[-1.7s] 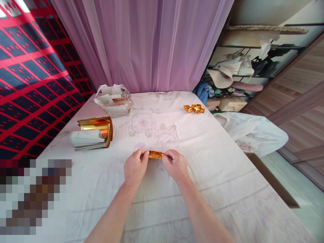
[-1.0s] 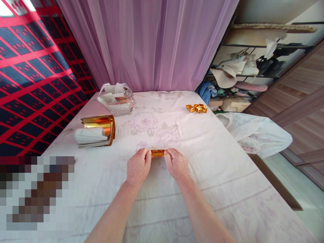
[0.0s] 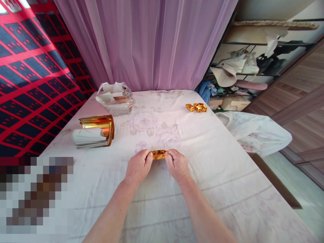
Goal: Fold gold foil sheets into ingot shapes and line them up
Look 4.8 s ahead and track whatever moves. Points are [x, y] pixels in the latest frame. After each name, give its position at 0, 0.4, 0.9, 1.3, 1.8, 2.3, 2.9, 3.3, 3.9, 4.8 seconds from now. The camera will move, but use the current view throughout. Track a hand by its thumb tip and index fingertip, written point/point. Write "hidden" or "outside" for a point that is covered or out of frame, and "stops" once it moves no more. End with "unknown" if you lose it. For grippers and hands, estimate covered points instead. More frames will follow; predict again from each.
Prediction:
folded gold foil ingot: [159, 155] [159, 155] [158, 155] [159, 155] [159, 155] [159, 155] [159, 156] [160, 153] [158, 146] [156, 153]
left hand: [149, 154]/[150, 161] [150, 154]/[149, 161] [151, 153]/[147, 161] [151, 153]/[149, 161] [150, 153]/[149, 161] [151, 153]/[149, 161] [152, 154]/[147, 162] [152, 153]/[150, 161] [149, 151]/[150, 149] [147, 149]/[148, 152]
right hand: [169, 152]/[166, 159] [168, 153]/[166, 161] [167, 153]/[164, 159] [167, 153]/[164, 159] [168, 153]/[165, 159] [168, 153]/[165, 160] [168, 153]/[166, 160] [170, 151]/[167, 157] [167, 151]/[165, 143] [167, 153]/[166, 160]

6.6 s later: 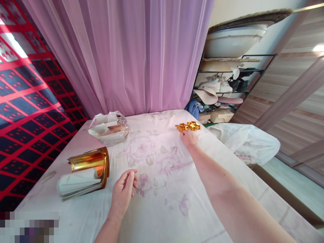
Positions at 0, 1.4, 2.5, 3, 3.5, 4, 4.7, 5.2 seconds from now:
gold foil sheet with white back: hidden hidden hidden hidden hidden [152, 170] [149, 182] [151, 183]
left hand: [134, 172]/[136, 173] [136, 172]/[138, 172] [111, 162]/[109, 162] unknown
right hand: [182, 133]/[182, 134] [181, 143]/[180, 144] [171, 169]/[169, 168] [171, 170]/[168, 168] [171, 170]/[168, 168] [175, 168]/[171, 166] [172, 171]/[169, 167] [166, 177]/[166, 179]

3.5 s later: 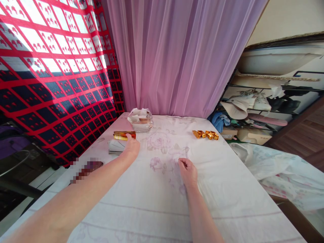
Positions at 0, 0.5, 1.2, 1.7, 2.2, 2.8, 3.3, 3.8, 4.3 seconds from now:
gold foil sheet with white back: hidden [165, 155] [161, 163] [162, 164] [164, 159] [162, 171] [163, 180] [162, 187] [161, 190]
right hand: [180, 160]/[178, 160] [184, 159]/[181, 159] [180, 160]/[178, 158] [174, 163]/[174, 166] [181, 159]/[179, 158] [178, 177]/[173, 175] [170, 197]/[165, 197] [169, 198]/[164, 201] [168, 191]/[165, 185]

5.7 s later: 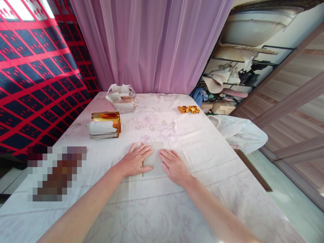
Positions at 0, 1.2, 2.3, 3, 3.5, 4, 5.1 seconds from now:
gold foil sheet with white back: [154, 160] [155, 160] [153, 151] stops
left hand: [151, 169]/[153, 152] [154, 177]/[151, 168] [146, 156]/[147, 141] [149, 157]/[152, 153] [159, 163]/[156, 151] [158, 166]/[155, 151] [156, 165]/[155, 152]
right hand: [162, 163]/[157, 155] [162, 177]/[158, 168] [161, 150]/[161, 155] [159, 146]/[161, 150] [159, 146]/[161, 150] [160, 145]/[160, 146] [161, 145]/[161, 146]

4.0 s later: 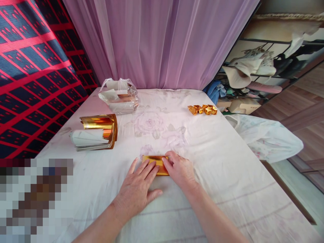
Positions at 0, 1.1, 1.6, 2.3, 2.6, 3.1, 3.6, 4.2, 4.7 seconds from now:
gold foil sheet with white back: [156, 165] [157, 166] [157, 166] [158, 167] [158, 168] [156, 173] stops
left hand: [162, 192]/[159, 169] [159, 189]/[158, 168] [159, 188]/[159, 168] [160, 188]/[159, 169] [160, 188]/[159, 169] [145, 169]/[147, 157] [144, 167]/[142, 169] stops
right hand: [165, 158]/[165, 158] [167, 158]/[166, 158] [167, 160]/[166, 157] [167, 160]/[165, 162] [167, 164]/[166, 165] [166, 164]/[165, 156] [165, 164]/[163, 159] [166, 163]/[167, 165] [167, 164]/[167, 165]

